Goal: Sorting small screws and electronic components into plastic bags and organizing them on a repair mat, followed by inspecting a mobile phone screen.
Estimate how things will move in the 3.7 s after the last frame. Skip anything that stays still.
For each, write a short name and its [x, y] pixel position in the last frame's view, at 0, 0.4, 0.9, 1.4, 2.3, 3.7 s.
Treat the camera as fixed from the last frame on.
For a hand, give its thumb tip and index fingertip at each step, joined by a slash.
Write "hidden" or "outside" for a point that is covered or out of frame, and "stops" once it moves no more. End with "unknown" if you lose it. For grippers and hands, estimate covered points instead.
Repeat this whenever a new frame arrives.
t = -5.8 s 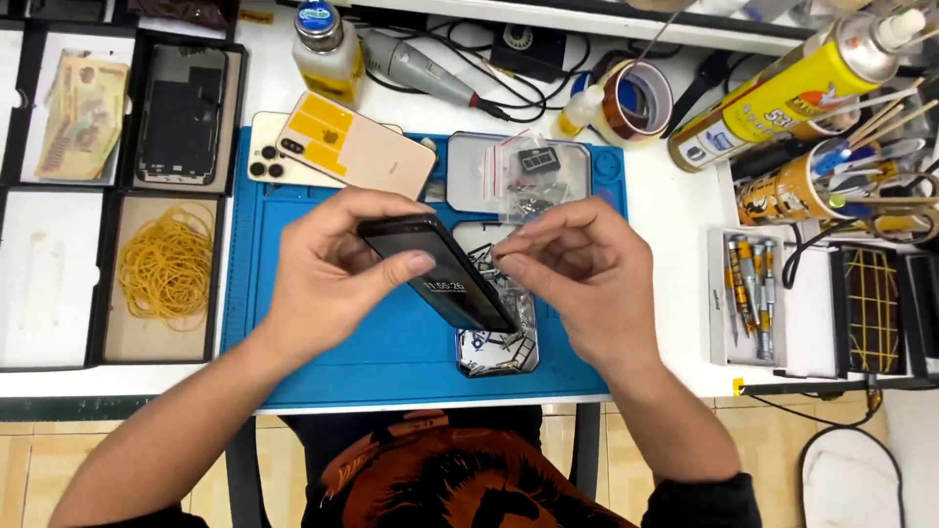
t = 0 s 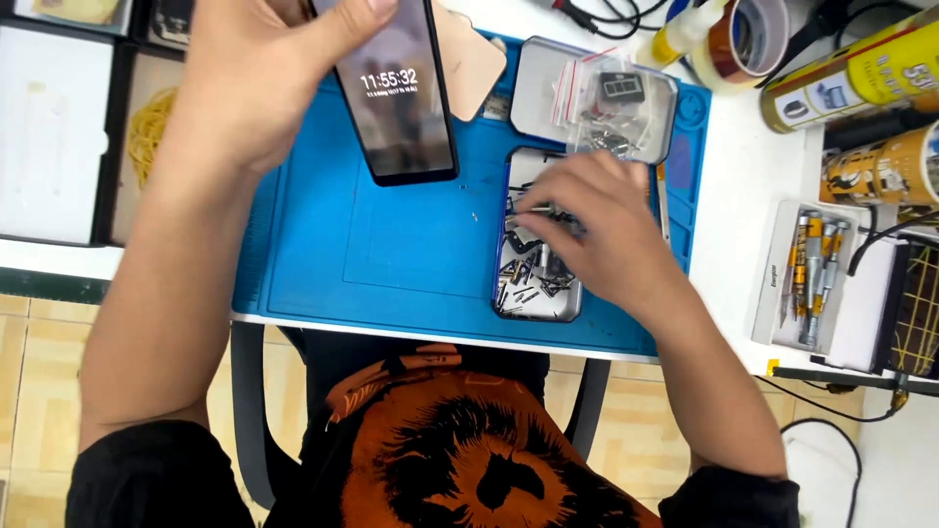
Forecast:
black smartphone with lit clock screen: hidden [376, 80] [433, 146] [488, 190] [492, 194] [493, 179]
tiny dark phone button: [464, 186] [492, 173] [541, 151] [553, 173] [552, 194] [553, 202]
right hand: [517, 222]/[526, 213] [458, 198]/[476, 189] [545, 165]/[552, 155] [573, 185]/[607, 156] [567, 202]/[599, 170] [560, 216]/[600, 171]

